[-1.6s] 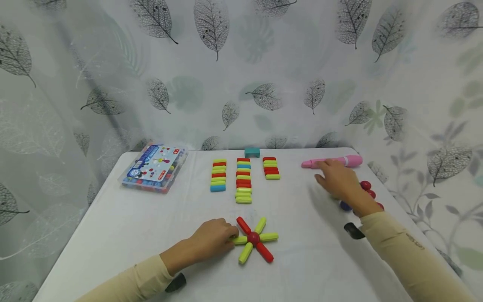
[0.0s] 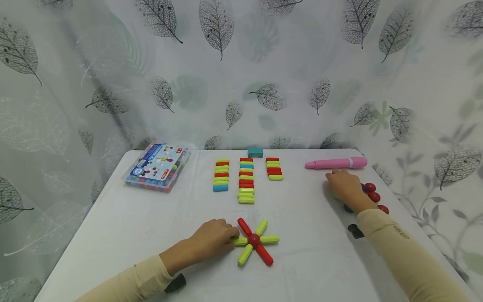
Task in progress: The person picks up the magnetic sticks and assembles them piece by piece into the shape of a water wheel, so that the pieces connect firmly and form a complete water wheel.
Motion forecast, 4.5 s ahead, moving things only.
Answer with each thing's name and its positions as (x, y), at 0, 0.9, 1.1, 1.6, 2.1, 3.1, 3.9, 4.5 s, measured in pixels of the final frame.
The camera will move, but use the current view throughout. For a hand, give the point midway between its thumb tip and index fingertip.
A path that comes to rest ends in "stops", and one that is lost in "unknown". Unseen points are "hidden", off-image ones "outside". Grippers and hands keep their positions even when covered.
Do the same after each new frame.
left hand: (238, 245) (238, 245) (238, 245) (237, 245) (237, 245) (247, 233) (243, 237) (243, 237)
right hand: (334, 182) (308, 187) (296, 194) (277, 217) (268, 224) (307, 188) (361, 169) (383, 178)

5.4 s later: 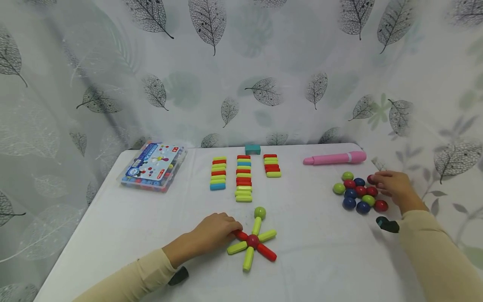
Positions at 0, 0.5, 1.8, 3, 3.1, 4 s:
green magnetic ball: (260, 213) (258, 214) (255, 214) (251, 216) stops
red magnetic ball: (371, 180) (345, 173) (276, 226) (274, 226) stops
left hand: (241, 237) (241, 239) (241, 242) (240, 247) stops
right hand: (377, 175) (348, 168) (275, 223) (353, 163) (350, 167) (329, 164)

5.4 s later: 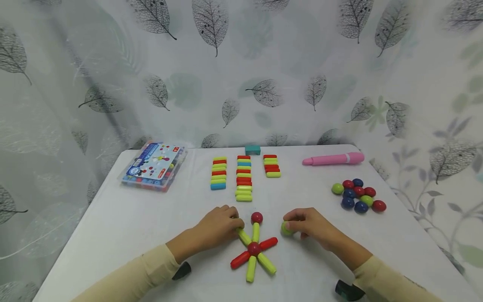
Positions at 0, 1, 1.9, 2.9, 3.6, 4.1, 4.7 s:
green magnetic ball: (239, 224) hidden (227, 231) (227, 231) hidden hidden hidden
red magnetic ball: (257, 218) (249, 219) hidden hidden (249, 218) (248, 219) (241, 221)
green magnetic ball: (287, 228) (278, 227) (280, 226) (278, 229) (277, 229) (276, 228) (269, 225)
left hand: (243, 234) (244, 239) (270, 241) (270, 239) (261, 236) (255, 239) (251, 241)
right hand: (285, 223) (277, 223) (278, 221) (275, 225) (328, 178) (335, 184) (329, 183)

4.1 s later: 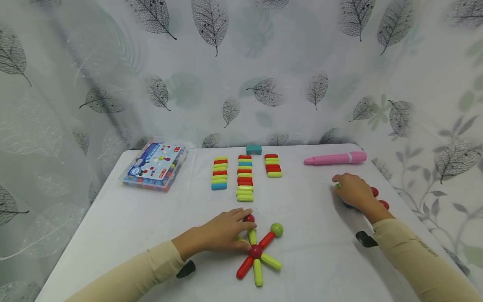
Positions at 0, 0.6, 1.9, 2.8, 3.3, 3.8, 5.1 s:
red magnetic ball: (249, 220) (242, 221) (233, 221) stops
green magnetic ball: (277, 229) (270, 225) (260, 216) stops
green magnetic ball: (338, 186) (332, 185) (294, 227) (286, 236) stops
left hand: (255, 240) (252, 241) (247, 238) (248, 238) (249, 237) (245, 234) (241, 235)
right hand: (337, 185) (331, 183) (295, 221) (285, 230) (289, 222) unknown

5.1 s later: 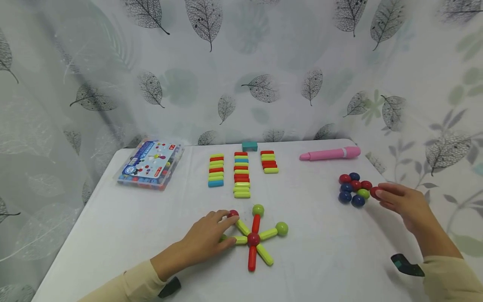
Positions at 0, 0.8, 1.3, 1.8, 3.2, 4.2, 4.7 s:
red magnetic ball: (233, 216) (232, 214) (228, 217) hidden (218, 231) stops
green magnetic ball: (258, 211) (258, 210) (257, 210) (247, 210) (240, 210) stops
green magnetic ball: (281, 228) (282, 229) (280, 227) (271, 217) (266, 213) (267, 213) (264, 208)
red magnetic ball: (376, 193) (356, 195) (335, 198) (330, 200) (319, 205) (300, 225) (284, 236)
left hand: (239, 232) (256, 251) (257, 249) (257, 248) (271, 251) (272, 248) (272, 241)
right hand: (377, 188) (358, 191) (338, 193) (332, 196) (321, 200) (299, 221) (284, 233)

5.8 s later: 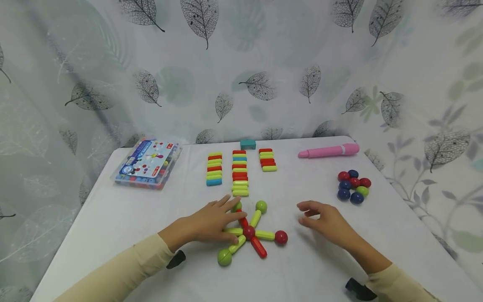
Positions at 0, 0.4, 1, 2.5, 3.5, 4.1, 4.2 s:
left hand: (245, 229) (243, 231) (243, 232) (247, 238) (247, 238) (256, 244) (258, 247)
right hand: (301, 213) (348, 185) (356, 194) (358, 199) stops

